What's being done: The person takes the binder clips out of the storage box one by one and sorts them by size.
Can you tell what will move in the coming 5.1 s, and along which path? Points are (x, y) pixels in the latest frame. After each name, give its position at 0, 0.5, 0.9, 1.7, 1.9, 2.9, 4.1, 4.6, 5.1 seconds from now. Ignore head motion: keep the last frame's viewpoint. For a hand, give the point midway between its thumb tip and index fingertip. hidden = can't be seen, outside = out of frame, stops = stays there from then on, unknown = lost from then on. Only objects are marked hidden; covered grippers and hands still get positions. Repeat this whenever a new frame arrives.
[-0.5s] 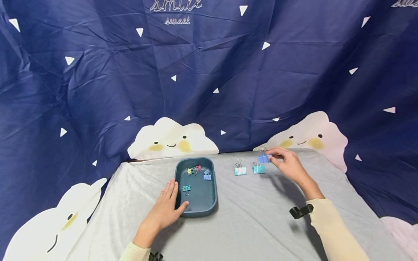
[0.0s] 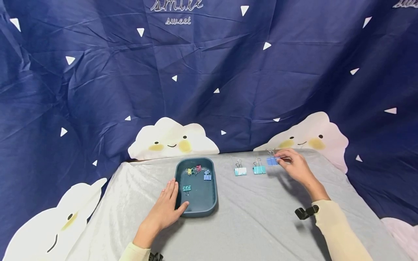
large blue binder clip: (273, 160) (276, 164) (278, 167) stops
right hand: (280, 158) (284, 160) (286, 163) (287, 164) (287, 164) (290, 162) (263, 161) (245, 164) (226, 168)

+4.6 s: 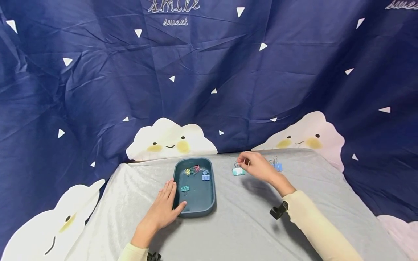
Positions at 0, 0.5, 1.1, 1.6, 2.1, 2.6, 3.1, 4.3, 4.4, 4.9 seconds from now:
right hand: (243, 164) (224, 168) (205, 172) (196, 173) (189, 174) (187, 182) (191, 192) (193, 188) (193, 188) (193, 185)

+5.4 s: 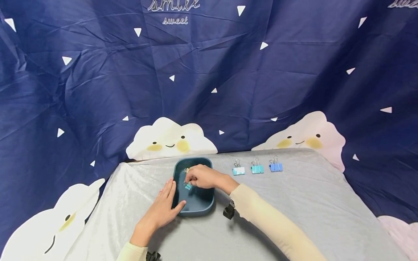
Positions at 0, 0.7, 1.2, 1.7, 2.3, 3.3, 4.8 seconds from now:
medium teal binder clip: (188, 186) (197, 184) (204, 182) (211, 181) (222, 178) (239, 176) (242, 186)
right hand: (193, 183) (202, 180) (209, 178) (218, 177) (228, 175) (245, 174) (249, 185)

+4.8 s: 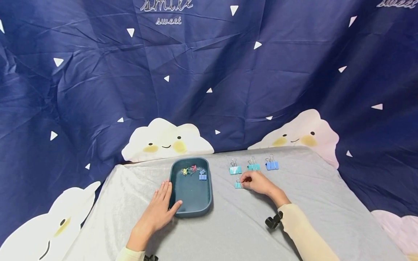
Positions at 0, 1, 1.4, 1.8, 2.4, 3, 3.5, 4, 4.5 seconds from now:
right hand: (246, 184) (246, 184) (247, 181) (244, 176) (233, 174) (219, 170) (206, 169) (196, 168) (195, 167)

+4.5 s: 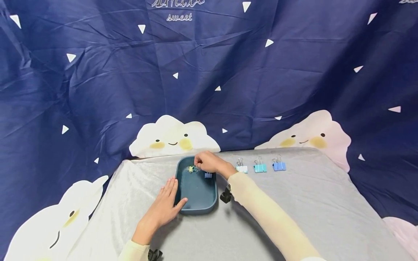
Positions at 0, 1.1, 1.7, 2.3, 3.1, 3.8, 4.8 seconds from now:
pink binder clip: (199, 166) (199, 171) (199, 171) (200, 170) (205, 171) (210, 170) (228, 170)
right hand: (201, 165) (206, 171) (205, 172) (204, 170) (208, 171) (213, 169) (231, 169)

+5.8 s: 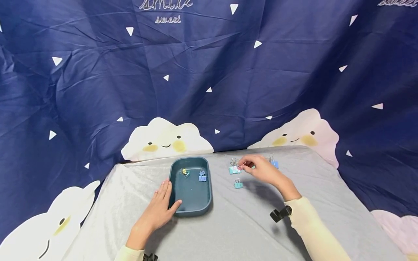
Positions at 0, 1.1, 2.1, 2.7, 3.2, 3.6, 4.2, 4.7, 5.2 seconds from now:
pink binder clip: (240, 167) (256, 174) (256, 184) (257, 184) (257, 183) (257, 183) (256, 183) (256, 183) hidden
right hand: (245, 167) (260, 173) (262, 182) (264, 182) (263, 181) (264, 181) (265, 176) (251, 174) (230, 172)

